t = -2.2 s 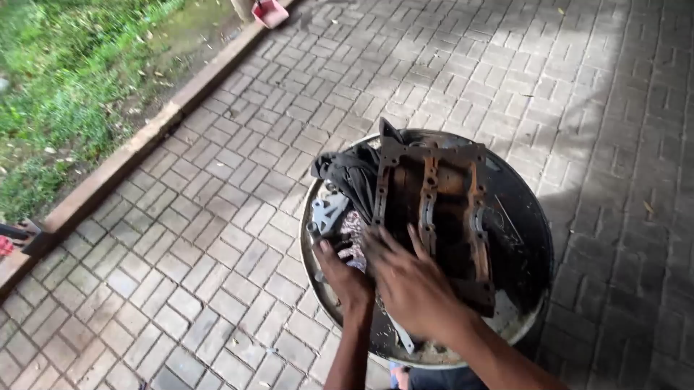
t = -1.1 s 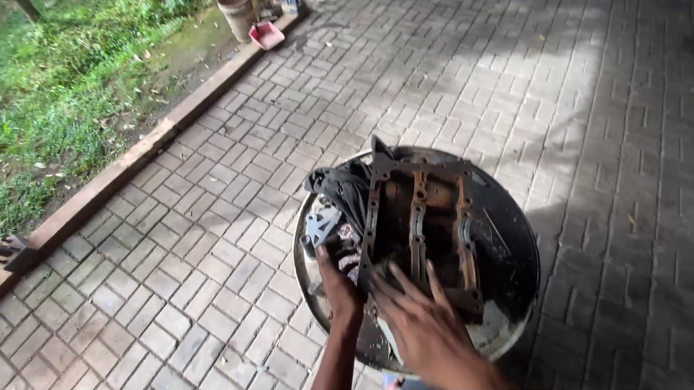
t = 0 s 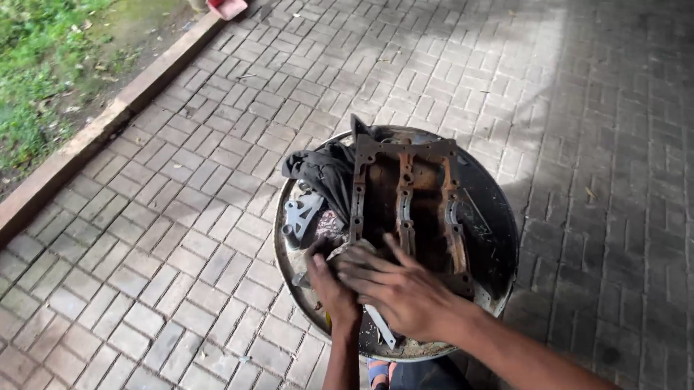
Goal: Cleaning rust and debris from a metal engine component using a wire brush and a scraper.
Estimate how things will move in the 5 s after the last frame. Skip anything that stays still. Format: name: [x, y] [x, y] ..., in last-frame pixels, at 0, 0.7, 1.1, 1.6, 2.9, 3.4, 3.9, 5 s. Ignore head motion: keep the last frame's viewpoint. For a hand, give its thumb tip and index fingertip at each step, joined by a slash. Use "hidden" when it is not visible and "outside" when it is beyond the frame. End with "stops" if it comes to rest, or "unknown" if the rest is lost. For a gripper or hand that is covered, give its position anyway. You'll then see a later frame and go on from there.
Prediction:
small piece of sandpaper: [354, 251] [372, 261] [479, 247] [503, 232] hidden [424, 279] [395, 266] hidden
left hand: [315, 258]/[326, 242] [315, 261]/[323, 248] [364, 261]/[334, 249] [420, 260]/[334, 243] [340, 250]/[332, 236] [338, 252]/[319, 237] [336, 255]/[316, 244] [390, 321]/[385, 307]
right hand: [374, 296]/[337, 273] [376, 297]/[364, 282] [480, 246]/[477, 237] [507, 214]/[503, 216] [428, 283]/[398, 269] [432, 297]/[418, 273] [407, 282]/[392, 264] [434, 247]/[419, 244]

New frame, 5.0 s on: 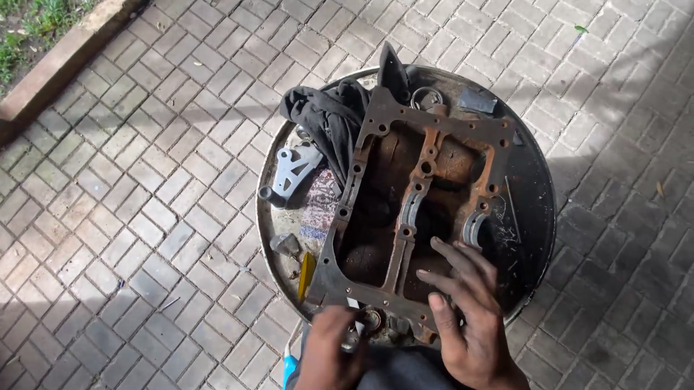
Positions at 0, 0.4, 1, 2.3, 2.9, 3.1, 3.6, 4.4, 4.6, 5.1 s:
small piece of sandpaper: hidden hidden [365, 389] [337, 281] [351, 290] hidden hidden hidden hidden hidden
left hand: [364, 335]/[363, 317] [402, 325]/[402, 320] [354, 374]/[376, 373] [362, 287]/[307, 215] [365, 297]/[310, 170] [408, 308]/[371, 170] [358, 276]/[329, 161] [371, 291]/[416, 195] [403, 314]/[374, 195] [365, 292]/[282, 188]
right hand: [436, 298]/[419, 277] [448, 302]/[425, 279] [428, 346]/[422, 324] [450, 271]/[446, 263] [458, 267]/[446, 263] [452, 266]/[442, 263] [467, 274]/[448, 271] [493, 286]/[453, 268] [507, 288]/[458, 262] [497, 277]/[455, 263]

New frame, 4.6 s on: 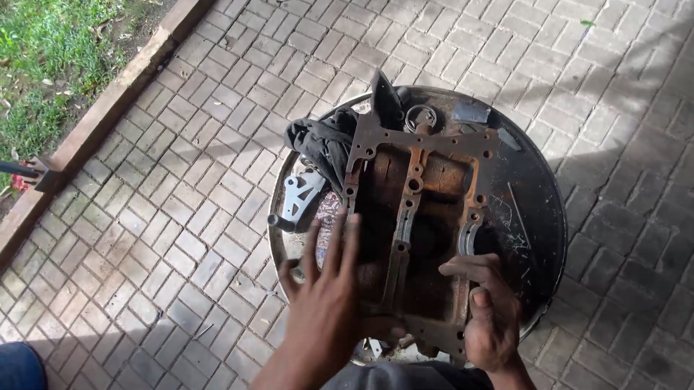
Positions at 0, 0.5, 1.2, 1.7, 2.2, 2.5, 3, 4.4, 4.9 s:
small piece of sandpaper: hidden hidden hidden hidden [344, 314] [338, 307] [336, 279] hidden hidden
left hand: [405, 329]/[353, 219] [364, 310]/[277, 220] [383, 297]/[301, 244] [327, 278]/[267, 246] [347, 293]/[303, 253] [335, 288]/[299, 249] [333, 259]/[307, 228] [424, 331]/[398, 286] [402, 340]/[385, 230]
right hand: [486, 296]/[444, 273] [476, 286]/[443, 275] [467, 286]/[438, 274] [458, 284]/[439, 273] [450, 284]/[436, 271] [450, 282]/[436, 271] [446, 280]/[431, 272] [476, 322]/[462, 306] [539, 337]/[521, 311]

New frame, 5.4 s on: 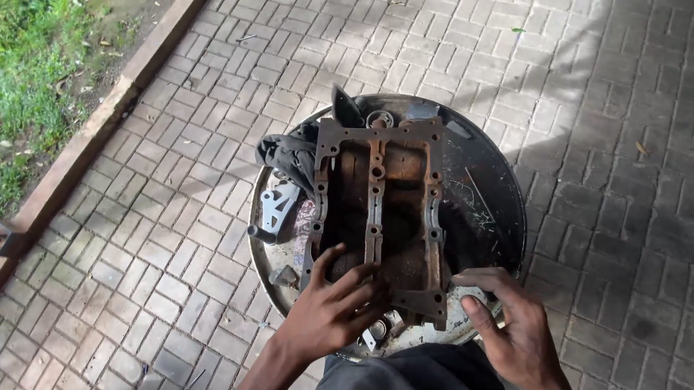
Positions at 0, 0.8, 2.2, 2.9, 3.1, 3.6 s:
small piece of sandpaper: hidden [449, 309] [429, 301] [409, 302] [413, 297] [399, 294]
left hand: [382, 303]/[394, 299] [374, 332]/[367, 318] [319, 254]/[308, 242] [322, 255]/[311, 245] [322, 259]/[309, 247] [318, 256]/[310, 251]
right hand: [468, 299]/[456, 282] [453, 316]/[444, 320] [420, 305]/[446, 233] [397, 299]/[450, 218] [406, 300]/[463, 213] [391, 293]/[439, 210]

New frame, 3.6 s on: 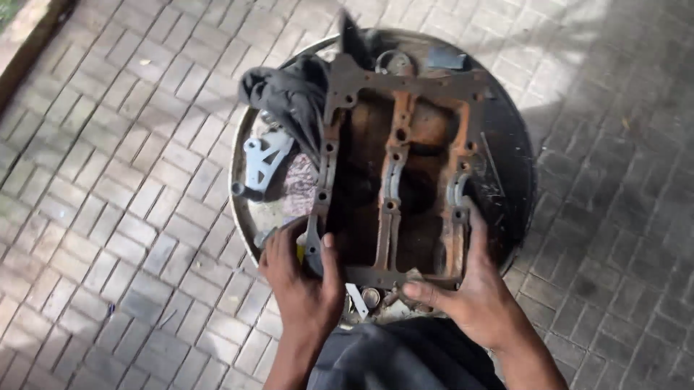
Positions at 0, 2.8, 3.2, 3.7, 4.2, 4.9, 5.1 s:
small piece of sandpaper: [412, 285] [457, 224] [453, 235] [469, 260] [474, 277] stops
left hand: [327, 238]/[315, 229] outside [455, 313]/[464, 250] [471, 296]/[474, 244] [488, 304]/[472, 270] [470, 299]/[479, 282] [477, 312]/[488, 289]
right hand: [406, 286]/[466, 194] [462, 238]/[473, 236] [462, 250]/[465, 245] [485, 259]/[482, 256] [487, 269]/[470, 256] [479, 281]/[467, 273] [481, 282]/[483, 287]

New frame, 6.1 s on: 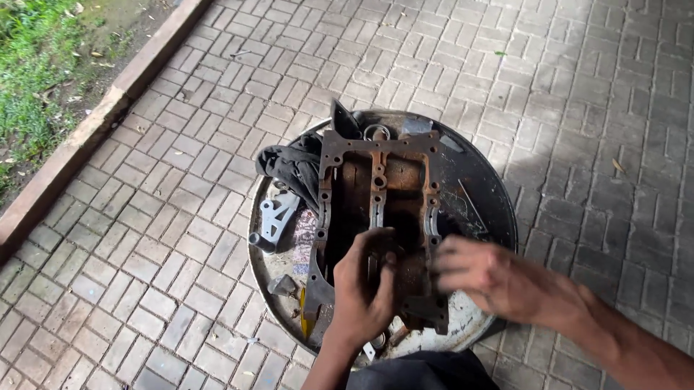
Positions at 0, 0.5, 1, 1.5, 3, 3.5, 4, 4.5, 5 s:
small piece of sandpaper: [436, 263] [430, 260] [432, 270] [433, 283] [434, 250] [434, 270] [435, 267] [454, 277] [453, 259]
left hand: [391, 258]/[394, 235] [388, 262]/[394, 234] [394, 267]/[395, 235] [394, 273]/[393, 236] [397, 263]/[408, 238] [400, 263]/[409, 238] [394, 263]/[406, 237] [400, 259]/[405, 233] [405, 256]/[408, 231]
right hand: [465, 280]/[435, 291] [469, 261]/[438, 280] [471, 262]/[445, 283] [466, 283]/[437, 302] [467, 258]/[434, 272] [467, 257]/[442, 279] [477, 249]/[451, 274] [444, 276]/[443, 277] [442, 254]/[440, 260]

